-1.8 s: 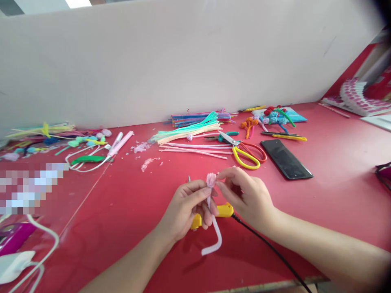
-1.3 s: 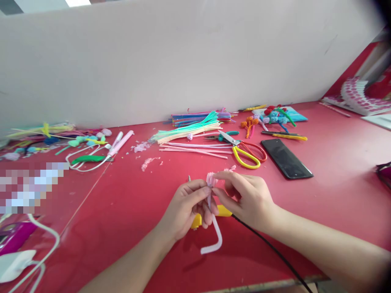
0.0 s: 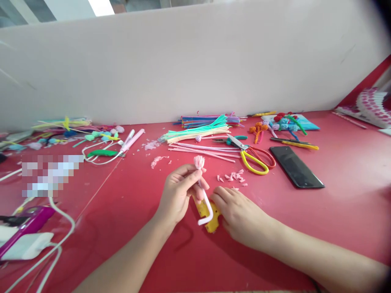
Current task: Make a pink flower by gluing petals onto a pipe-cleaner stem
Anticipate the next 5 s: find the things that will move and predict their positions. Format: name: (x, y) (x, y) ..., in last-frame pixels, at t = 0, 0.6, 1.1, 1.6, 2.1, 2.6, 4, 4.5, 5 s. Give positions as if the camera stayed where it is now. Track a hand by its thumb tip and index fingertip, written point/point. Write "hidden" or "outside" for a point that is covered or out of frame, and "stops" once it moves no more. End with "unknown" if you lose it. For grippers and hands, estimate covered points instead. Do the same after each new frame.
pink pipe-cleaner flower with stem: (200, 175) (197, 175) (200, 177) (200, 177) (200, 177) (200, 175) (203, 180) (202, 177) (207, 180)
yellow hot glue gun: (212, 215) (238, 195) (239, 194) (238, 193) (238, 193) (233, 191) (217, 216) stops
left hand: (202, 171)/(203, 173) (199, 171)/(197, 177) (202, 172)/(200, 179) (201, 172)/(200, 180) (201, 172)/(200, 179) (202, 173)/(201, 178) (206, 174)/(205, 178) (203, 172)/(205, 176) (207, 176)/(208, 180)
right hand: (228, 213)/(214, 207) (226, 204)/(231, 203) (225, 202)/(235, 205) (224, 201)/(236, 205) (227, 200)/(235, 206) (223, 199)/(234, 205) (219, 177)/(219, 181) (215, 180)/(216, 184) (214, 194)/(217, 193)

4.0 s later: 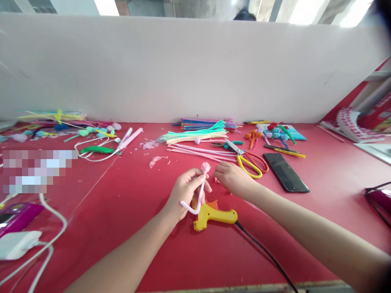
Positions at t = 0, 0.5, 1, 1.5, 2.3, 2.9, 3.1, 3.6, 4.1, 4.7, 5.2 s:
pink pipe-cleaner flower with stem: (203, 181) (203, 177) (209, 181) (209, 185) (213, 191) (214, 191) (214, 191) (215, 191) (215, 191) (218, 186) (221, 197)
left hand: (207, 175)/(206, 179) (205, 173)/(206, 177) (209, 177)/(209, 181) (211, 181)/(208, 187) (214, 191)/(212, 197) (214, 189)/(212, 196) (215, 187)/(211, 196) (215, 190)/(213, 197) (216, 189)/(214, 196) (217, 191)/(219, 189) (217, 197)/(227, 193)
right hand: (217, 179)/(216, 183) (214, 181)/(215, 185) (214, 195)/(216, 194) (224, 179)/(222, 180) (223, 180)/(221, 182) (229, 181)/(227, 179) (225, 183)/(224, 179) (223, 184)/(220, 180) (222, 185)/(220, 180) (230, 194)/(229, 179) (226, 200)/(225, 184)

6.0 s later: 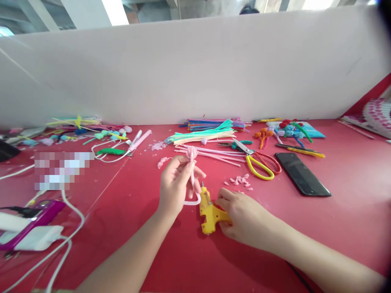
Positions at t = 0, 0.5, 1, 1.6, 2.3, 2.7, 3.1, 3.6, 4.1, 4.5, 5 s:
pink pipe-cleaner flower with stem: (192, 165) (200, 167) (209, 174) (203, 171) (204, 173) (205, 173) (205, 173) (194, 167) (205, 175) (209, 178) (213, 184)
yellow hot glue gun: (213, 214) (245, 172) (238, 180) (246, 192) (245, 191) (245, 191) (244, 191) (245, 184) (214, 212) (219, 213) (219, 213)
left hand: (195, 164)/(195, 165) (204, 169)/(205, 168) (214, 178)/(215, 179) (203, 170)/(204, 173) (206, 172)/(205, 175) (207, 172)/(206, 175) (206, 172)/(206, 174) (196, 164)/(196, 169) (207, 170)/(209, 174) (211, 174)/(213, 178) (213, 181)/(216, 186)
right hand: (225, 224)/(219, 215) (227, 186)/(232, 180) (219, 193)/(225, 194) (231, 202)/(234, 203) (228, 200)/(240, 207) (228, 199)/(239, 209) (228, 199)/(241, 209) (228, 191)/(234, 196) (219, 211)/(215, 202) (229, 182)/(229, 186) (232, 180)/(228, 182)

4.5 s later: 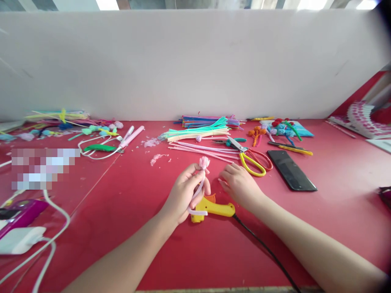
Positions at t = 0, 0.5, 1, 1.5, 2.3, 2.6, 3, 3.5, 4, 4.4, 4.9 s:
pink pipe-cleaner flower with stem: (203, 175) (206, 181) (211, 185) (212, 186) (213, 185) (213, 185) (213, 185) (213, 186) (212, 183) (214, 185) (214, 179)
left hand: (204, 171)/(206, 175) (207, 178)/(209, 183) (211, 182)/(213, 189) (212, 184)/(214, 191) (212, 183)/(215, 189) (212, 183)/(215, 190) (213, 184)/(216, 190) (213, 184)/(215, 191) (211, 184)/(215, 188) (213, 184)/(218, 189) (213, 180)/(213, 187)
right hand: (223, 179)/(223, 183) (226, 177)/(222, 178) (224, 180)/(226, 175) (225, 178)/(228, 173) (223, 179)/(224, 177) (225, 179)/(223, 177) (226, 178)/(225, 179) (226, 179)/(225, 180) (234, 179)/(229, 177) (229, 182)/(226, 179) (235, 187)/(232, 187)

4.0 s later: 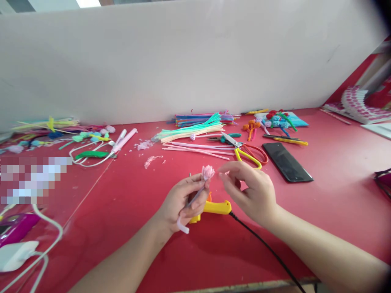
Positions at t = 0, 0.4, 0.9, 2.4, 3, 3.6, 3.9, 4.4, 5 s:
pink pipe-cleaner flower with stem: (205, 182) (207, 184) (206, 179) (187, 171) (188, 172) (189, 171) (189, 171) (188, 171) (192, 174)
yellow hot glue gun: (209, 208) (209, 208) (209, 208) (227, 169) (224, 180) (226, 179) (227, 179) (224, 180) (206, 203)
left hand: (205, 183)/(208, 188) (207, 183)/(211, 189) (204, 180)/(205, 188) (188, 168)/(189, 170) (190, 168)/(188, 175) (190, 168)/(189, 175) (190, 169)/(189, 174) (188, 167)/(188, 174) (194, 170)/(195, 174)
right hand: (226, 177)/(221, 176) (221, 180)/(218, 178) (227, 185)/(223, 186) (221, 182)/(222, 176) (217, 190)/(220, 194) (218, 189)/(224, 194) (218, 187)/(222, 192) (216, 189)/(224, 196) (210, 208)/(206, 197)

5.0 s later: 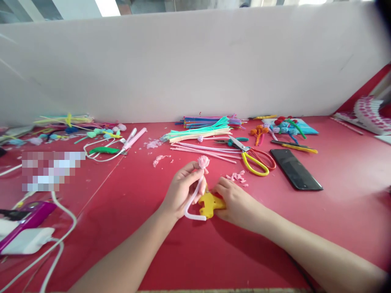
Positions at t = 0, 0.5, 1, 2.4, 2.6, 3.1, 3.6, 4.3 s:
pink pipe-cleaner flower with stem: (202, 174) (204, 176) (205, 176) (214, 189) (214, 189) (214, 189) (214, 189) (214, 185)
left hand: (203, 170)/(205, 174) (206, 173)/(207, 177) (207, 173)/(207, 177) (216, 184)/(214, 192) (216, 185)/(215, 192) (215, 184)/(215, 191) (216, 185)/(216, 190) (216, 183)/(216, 187)
right hand: (216, 209)/(213, 198) (234, 179)/(233, 182) (240, 188)/(236, 189) (228, 179)/(227, 183) (229, 179)/(228, 181) (226, 182)/(224, 181) (229, 178)/(225, 180) (238, 176)/(230, 173)

